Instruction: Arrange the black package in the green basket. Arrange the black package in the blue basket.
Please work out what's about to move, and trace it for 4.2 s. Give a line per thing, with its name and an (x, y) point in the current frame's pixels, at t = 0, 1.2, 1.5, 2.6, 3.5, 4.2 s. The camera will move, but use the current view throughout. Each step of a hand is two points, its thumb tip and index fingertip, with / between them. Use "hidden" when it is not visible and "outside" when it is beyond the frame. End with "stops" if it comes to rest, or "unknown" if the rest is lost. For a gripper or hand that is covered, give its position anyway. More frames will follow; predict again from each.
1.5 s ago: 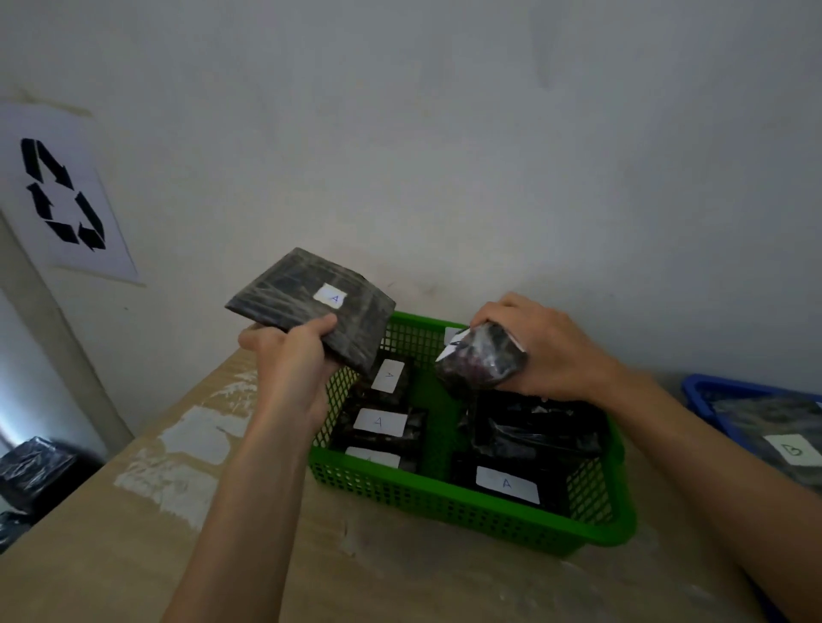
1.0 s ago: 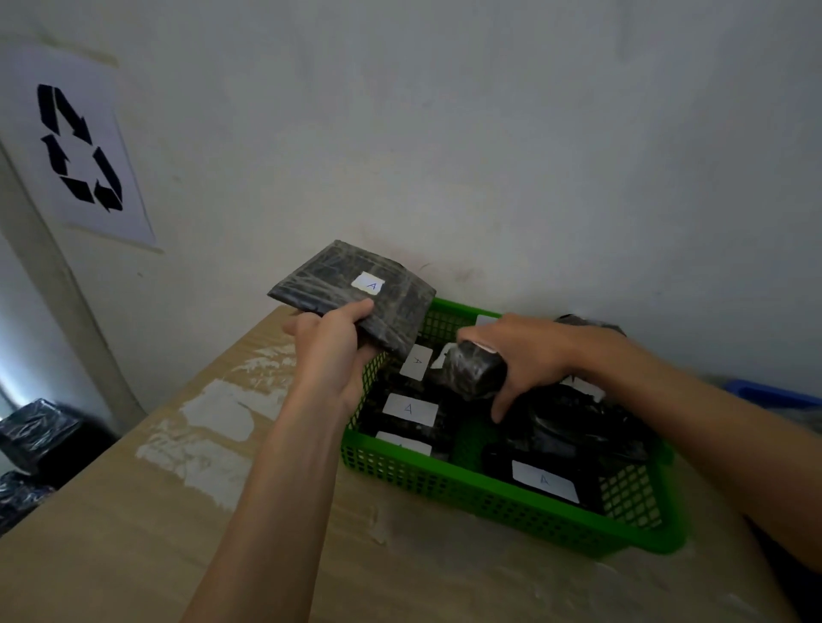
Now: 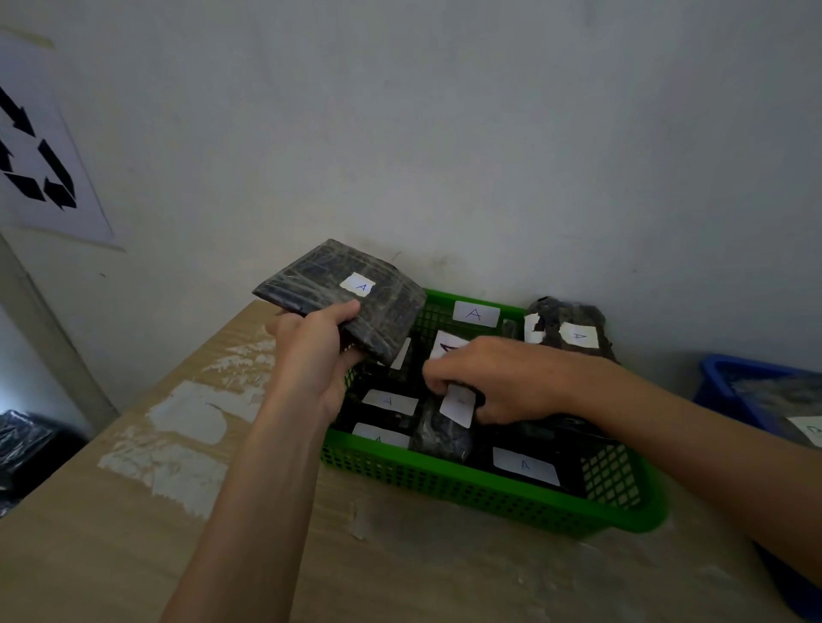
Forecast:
flat wide black package labeled A: (344, 293) (428, 355) (463, 359) (642, 381) hidden hidden
left hand: (354, 308)/(329, 304) (389, 357)/(364, 379) (502, 345)/(484, 336) outside outside outside
right hand: (472, 412)/(447, 396) (449, 343)/(456, 322) (531, 320)/(533, 313) outside outside outside

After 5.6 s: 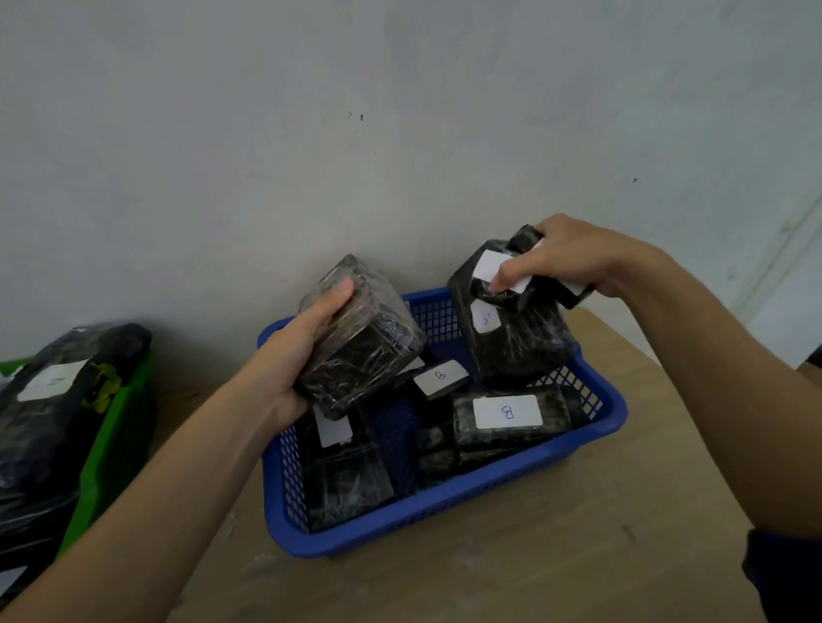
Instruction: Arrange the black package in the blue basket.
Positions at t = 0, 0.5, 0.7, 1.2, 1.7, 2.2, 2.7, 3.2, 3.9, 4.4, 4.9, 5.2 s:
large black box package with cream B label: (360, 337) (361, 343) (368, 355) (363, 352) (362, 390) (424, 391) (445, 403) (346, 305) (281, 356) (256, 350) (264, 345) (267, 344)
black box package with white B label: (509, 321) (496, 339) (502, 344) (495, 352) (504, 321) (551, 284) (560, 288) (519, 287) (354, 456) stops
small black package labeled B: (501, 275) (489, 278) (479, 290) (461, 309) (491, 282) (589, 256) (576, 254) (548, 246) (400, 349) hidden hidden hidden
small black package labeled B: (552, 267) (540, 283) (513, 271) (494, 280) (542, 272) (622, 296) (615, 289) (585, 288) (448, 363) hidden hidden hidden
left hand: (359, 289)/(371, 310) (367, 296)/(369, 325) (380, 304)/(352, 335) (371, 305)/(362, 340) (388, 334)/(360, 334) (439, 358)/(433, 360) (476, 375)/(468, 375) (357, 264)/(363, 293) (293, 288)/(315, 324) (264, 289)/(298, 324) (261, 286)/(296, 314) (261, 283)/(296, 312)
right hand: (492, 286)/(508, 274) (477, 291)/(501, 285) (466, 307)/(495, 290) (457, 323)/(482, 298) (484, 296)/(504, 269) (581, 255)/(582, 250) (565, 249)/(572, 248) (533, 244)/(540, 243) (378, 344)/(414, 345) (337, 334)/(341, 309) (336, 321)/(342, 291) (351, 338)/(388, 320)

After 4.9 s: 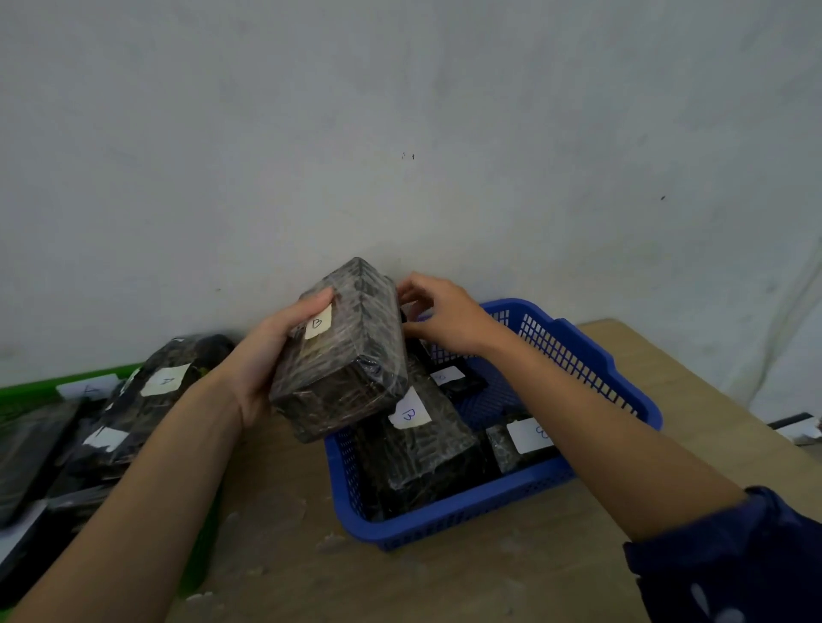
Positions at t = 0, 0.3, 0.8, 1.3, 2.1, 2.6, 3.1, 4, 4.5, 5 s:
large black box package with cream B label: (342, 348) (344, 347) (319, 301) (391, 345) (416, 384) (395, 385) (389, 419) stops
black box package with white B label: (417, 434) (417, 434) (430, 397) (516, 349) (512, 374) stops
thin flat black packet labeled B: (528, 437) (528, 437) (528, 437) (528, 437) (572, 425) (580, 430) (570, 425) (469, 327) (456, 327) (443, 287)
small black package with COMPLETED sticker: hidden hidden hidden hidden hidden hidden hidden (438, 314) (429, 310) (397, 303)
slim black package with long white B label: hidden hidden hidden hidden hidden hidden hidden (532, 456) (509, 395) (432, 321)
left hand: (337, 300)/(361, 324) (338, 297)/(361, 323) (289, 255)/(320, 267) (392, 294)/(404, 322) (438, 342)/(430, 370) (436, 337)/(393, 343) (420, 361)/(478, 358) (454, 342)/(444, 296) (446, 327)/(448, 263) (434, 305)/(426, 263)
right hand: (390, 332)/(394, 305) (408, 345)/(436, 330) (428, 381)/(426, 364) (514, 327)/(511, 332) (558, 413)/(554, 411) (555, 427)/(562, 423) (586, 438)/(552, 416) (503, 412)/(500, 389) (494, 399)/(498, 378) (458, 349)/(450, 343)

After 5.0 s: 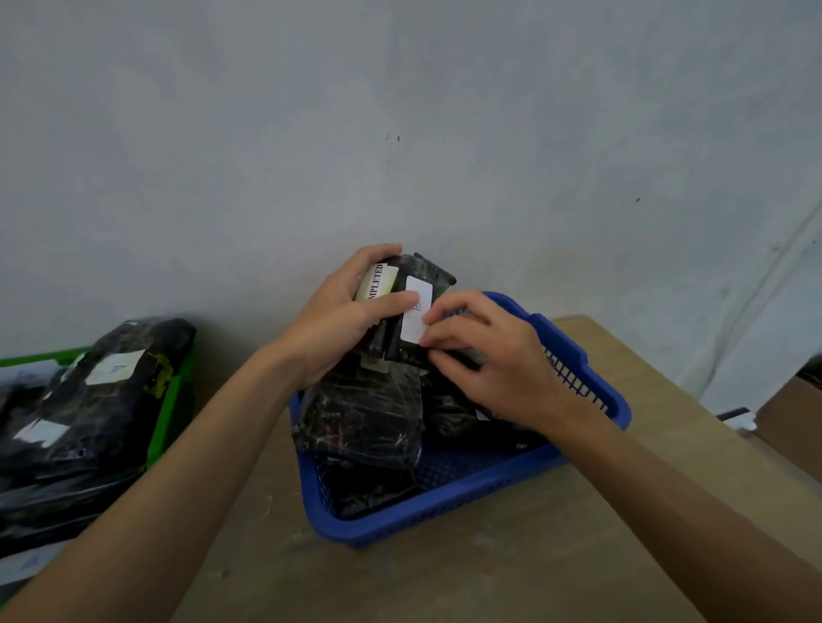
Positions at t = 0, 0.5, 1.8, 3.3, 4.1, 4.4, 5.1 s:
thin flat black packet labeled B: (426, 277) (428, 286) (409, 282) (402, 284) (403, 281) (396, 279) (356, 284)
small black package with COMPLETED sticker: (376, 293) (379, 297) (360, 293) (354, 294) (353, 292) (344, 293) (299, 299)
slim black package with long white B label: (414, 312) (415, 338) (408, 330) (401, 331) (399, 328) (391, 328) (349, 338)
long ridged black package labeled B: (462, 424) hidden (482, 323) (488, 333) (495, 438) stops
left hand: (416, 295)/(408, 252) (415, 328)/(406, 252) (407, 329)/(373, 253) (403, 329)/(371, 256) (401, 328)/(371, 256) (388, 326)/(365, 256) (355, 343)/(326, 260)
right hand: (438, 343)/(430, 336) (457, 453)/(439, 381) (513, 354)/(502, 333) (485, 308)/(481, 303) (457, 383)/(478, 386) (424, 383)/(405, 341) (415, 390)/(398, 331)

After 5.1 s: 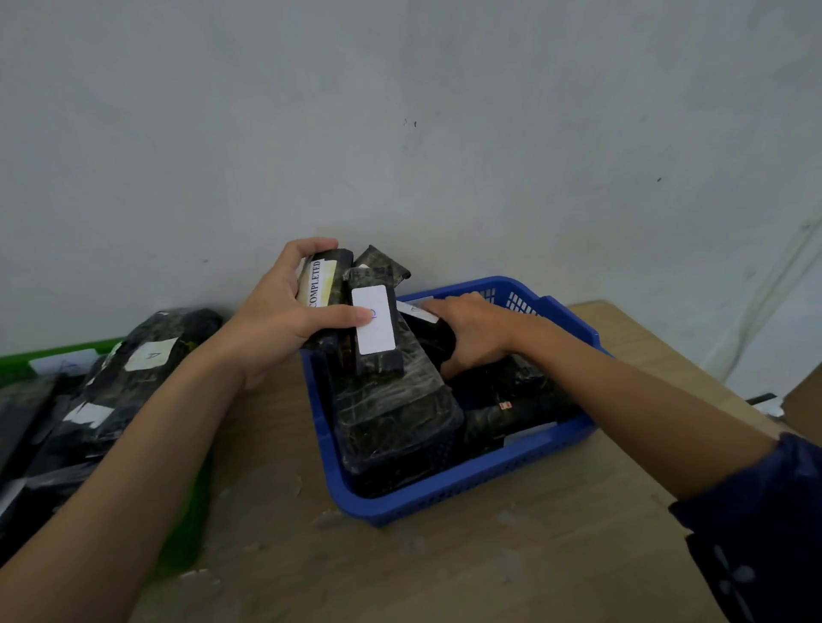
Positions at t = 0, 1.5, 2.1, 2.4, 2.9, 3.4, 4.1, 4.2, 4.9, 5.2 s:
large black box package with cream B label: (392, 405) (392, 405) (392, 405) (392, 405) (438, 322) (415, 347) (413, 347) (405, 350) (431, 335) (431, 335)
small black package labeled B: (424, 328) (497, 327) stops
small black package labeled B: hidden (517, 283) (498, 316) (502, 323) (526, 342) (550, 362) stops
thin flat black packet labeled B: (379, 268) (398, 274) (406, 274) (407, 264) (315, 254) (306, 270) (299, 273) (296, 271) (259, 267) (263, 267)
small black package with COMPLETED sticker: (324, 285) (347, 288) (356, 291) (359, 284) (275, 284) (267, 307) (263, 311) (260, 309) (234, 309) (240, 309)
slim black package with long white B label: (374, 321) (394, 327) (406, 327) (411, 318) (326, 294) (315, 318) (310, 315) (307, 314) (281, 303) (286, 303)
left hand: (379, 325)/(347, 247) (387, 319)/(369, 247) (401, 321)/(374, 250) (408, 313)/(370, 246) (316, 287)/(273, 253) (313, 311)/(264, 274) (306, 311)/(260, 278) (304, 309)/(258, 276) (277, 298)/(225, 282) (282, 297)/(229, 280)
right hand: (436, 375)/(417, 317) (502, 301)/(525, 270) (509, 327)/(504, 308) (480, 340)/(484, 307) (421, 300)/(433, 287) (418, 408)/(428, 324) (398, 407)/(428, 344) (385, 396)/(387, 329) (352, 459)/(327, 355) (347, 454)/(331, 365)

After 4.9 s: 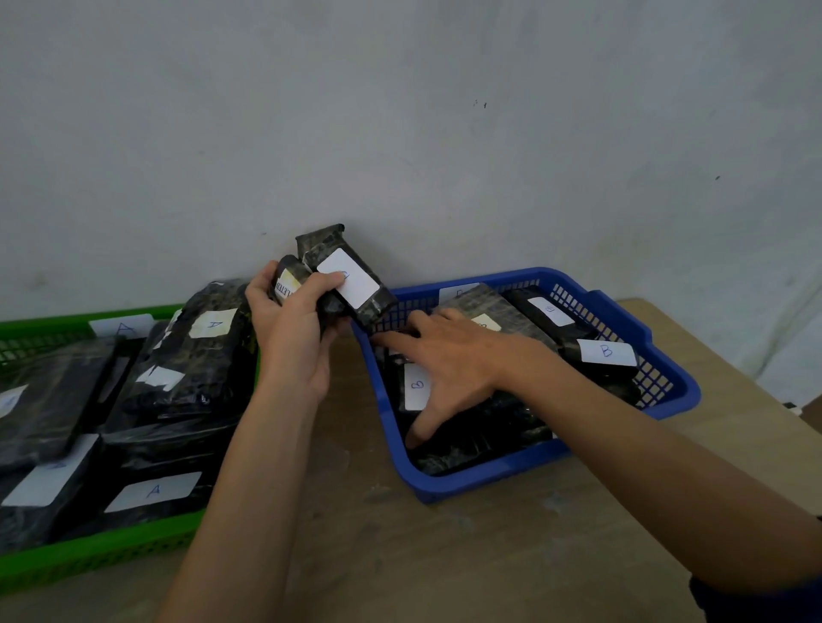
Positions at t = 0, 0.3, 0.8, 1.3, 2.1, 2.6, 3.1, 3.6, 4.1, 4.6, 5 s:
large black box package with cream B label: (491, 321) (491, 321) (491, 321) (491, 321) (491, 321) (491, 321) (489, 334) (494, 329) (571, 273) (564, 302) (577, 304)
thin flat black packet labeled B: (321, 243) (325, 243) (329, 244) (336, 245) (364, 250) (369, 259) (415, 279) (406, 275) (408, 276) (440, 283) (522, 281)
small black package with COMPLETED sticker: (295, 284) (300, 284) (302, 282) (306, 281) (337, 272) (338, 277) (378, 284) (371, 291) (372, 289) (402, 291) (497, 287)
slim black package with long white B label: (351, 280) (353, 281) (358, 282) (367, 284) (437, 276) (441, 392) (468, 404) stops
short black package labeled B: (416, 389) (416, 389) (431, 393) (423, 419) (423, 419) (423, 419) (423, 419) (423, 419) (423, 419) (423, 419) hidden
small black package labeled B: hidden hidden hidden (413, 355) (406, 327) stops
left hand: (339, 276)/(286, 256) (344, 275)/(289, 255) (346, 274)/(291, 253) (353, 277)/(296, 252) (385, 269)/(325, 234) (373, 268)/(329, 238) (408, 287)/(379, 245) (403, 291)/(369, 249) (405, 290)/(371, 248) (433, 295)/(405, 249) (532, 285)/(495, 265)
right hand: (406, 438)/(377, 335) (405, 432)/(384, 345) (415, 441)/(404, 361) (419, 341)/(420, 325) (438, 298)/(454, 268) (442, 392)/(449, 392) (473, 365)/(495, 321) (498, 340)/(519, 317) (594, 281)/(618, 270) (584, 303)/(591, 287) (612, 380)/(629, 346)

